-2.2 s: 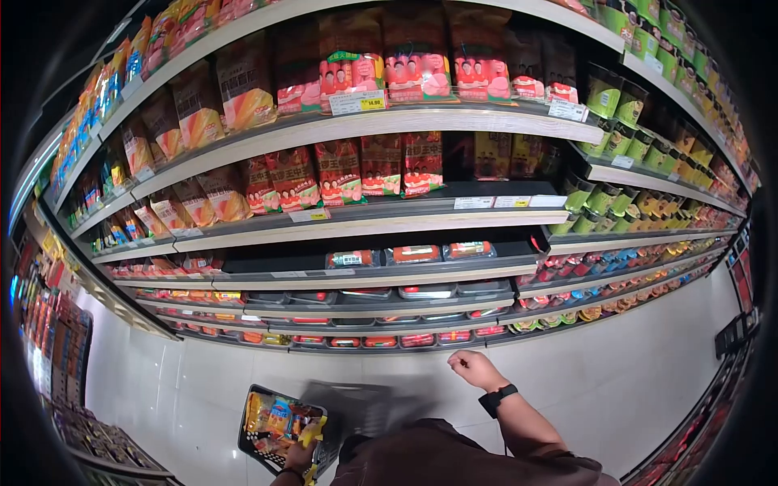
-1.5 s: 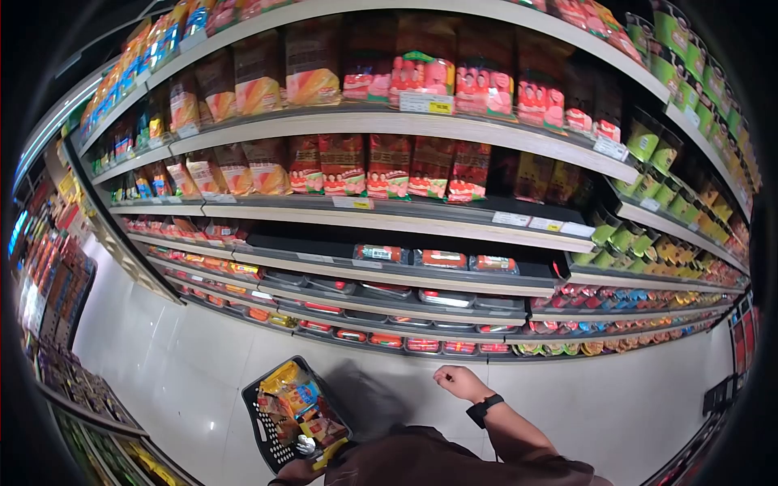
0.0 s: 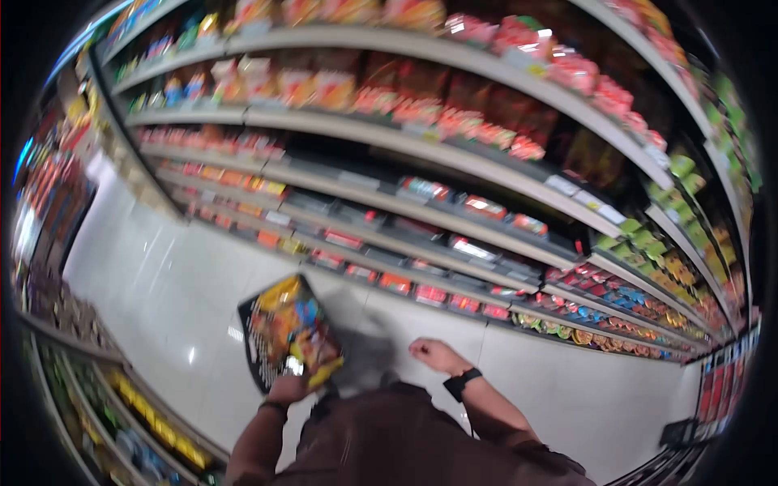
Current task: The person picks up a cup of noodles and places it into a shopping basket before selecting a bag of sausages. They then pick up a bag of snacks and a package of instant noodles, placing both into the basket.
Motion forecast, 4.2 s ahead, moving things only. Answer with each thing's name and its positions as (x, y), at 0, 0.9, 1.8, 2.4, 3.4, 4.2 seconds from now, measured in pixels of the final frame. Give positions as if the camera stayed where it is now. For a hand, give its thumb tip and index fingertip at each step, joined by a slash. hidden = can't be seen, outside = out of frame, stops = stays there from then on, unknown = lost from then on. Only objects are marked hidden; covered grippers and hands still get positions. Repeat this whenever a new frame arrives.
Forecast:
black shopping basket with yellow handle: (291, 337) (262, 322) (262, 326) (261, 324) (262, 305) (271, 303)
left hand: (319, 388)/(307, 378) (260, 377)/(263, 381) (264, 384)/(267, 388) (267, 377)/(270, 381) (281, 340)/(282, 343) (292, 333)/(294, 335)
right hand: (413, 353)/(412, 351) (313, 381)/(312, 374) (314, 393)/(313, 379) (314, 392)/(310, 378) (321, 394)/(315, 378) (320, 391)/(317, 380)

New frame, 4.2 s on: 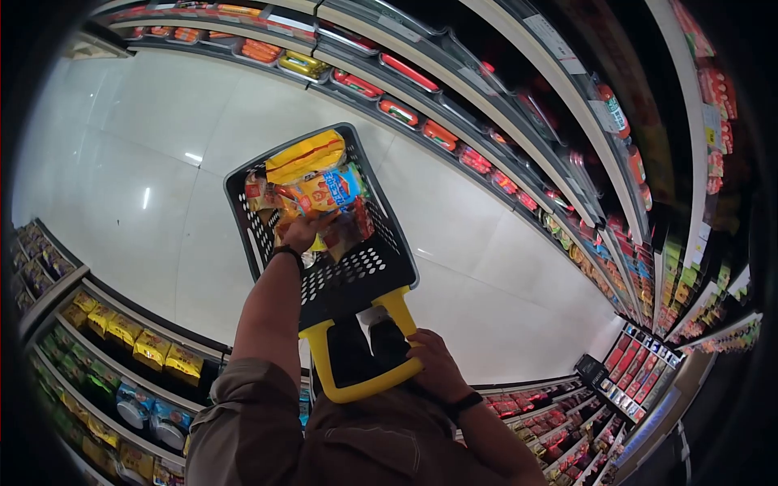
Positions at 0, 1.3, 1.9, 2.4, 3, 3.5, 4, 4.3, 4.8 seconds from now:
black shopping basket with yellow handle: (321, 225) (319, 227) (318, 215) (324, 225) (342, 265) (363, 275) stops
cream and orange sausage bag with red logo: (259, 193) (259, 191) (262, 186) (266, 202) (274, 270) (422, 382) (554, 381) (559, 378) (589, 353)
left hand: (316, 222)/(315, 220) (269, 209)/(265, 206) (280, 196)/(276, 193) (266, 220)/(265, 221) (260, 287)/(258, 283) (413, 397)/(403, 380) (568, 432)/(556, 418) (572, 413)/(567, 401) (548, 363)/(552, 335)
right hand: (414, 366)/(411, 355) (411, 365)/(411, 356) (412, 363)/(411, 355) (414, 360)/(414, 353) (415, 366)/(410, 356) (472, 346)/(465, 298) (539, 360)/(530, 335) (559, 357)/(557, 332) (615, 384)/(625, 358)

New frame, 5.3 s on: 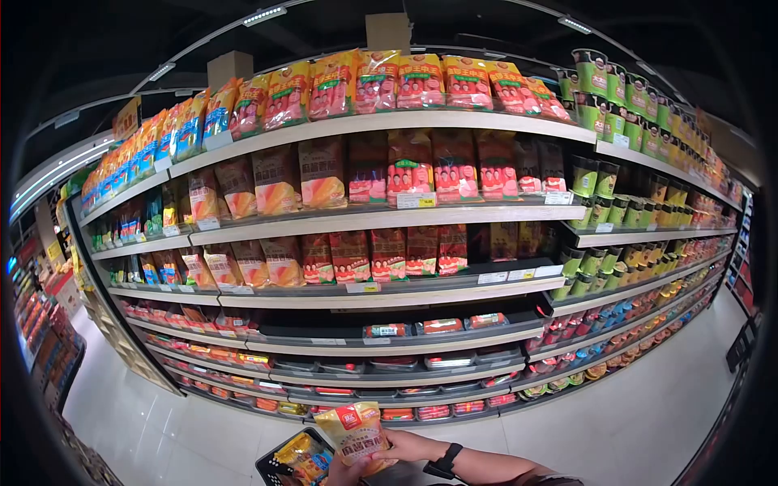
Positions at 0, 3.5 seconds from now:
black shopping basket with yellow handle: (298, 463) (240, 456)
cream and orange sausage bag with red logo: (357, 437) (366, 411)
left hand: (361, 459)/(365, 457) (251, 470)/(244, 475)
right hand: (374, 456)/(367, 438) (371, 431)/(372, 418)

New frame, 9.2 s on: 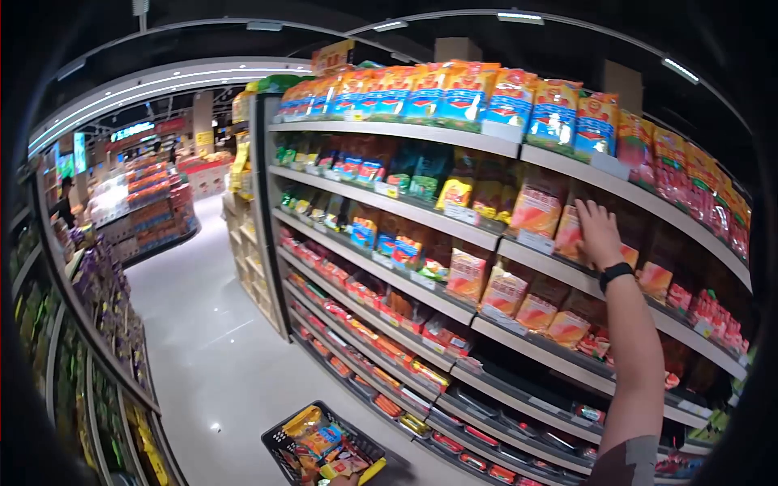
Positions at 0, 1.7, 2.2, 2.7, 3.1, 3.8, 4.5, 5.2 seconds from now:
black shopping basket with yellow handle: (323, 447) hidden hidden outside outside outside outside outside

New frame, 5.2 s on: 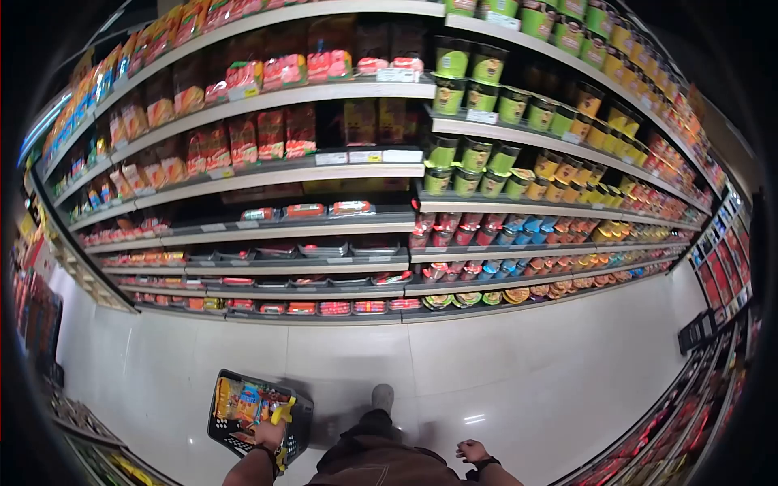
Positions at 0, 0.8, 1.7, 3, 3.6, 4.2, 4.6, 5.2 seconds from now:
black shopping basket with yellow handle: (259, 419) (296, 412) (344, 392) (375, 407) stops
left hand: (283, 420)/(274, 425) (282, 379)/(290, 385) (374, 383)/(359, 398) (417, 433)/(416, 440) (394, 437)/(394, 443) (382, 440)/(383, 447) (367, 425)/(361, 419) (364, 405)/(364, 410)
right hand: (458, 445)/(457, 447) (496, 379)/(495, 383) (553, 344)/(552, 347) (534, 393)/(535, 398) (547, 383)/(546, 390) (555, 388)/(553, 393) (531, 416)/(530, 420) (543, 446)/(544, 450)

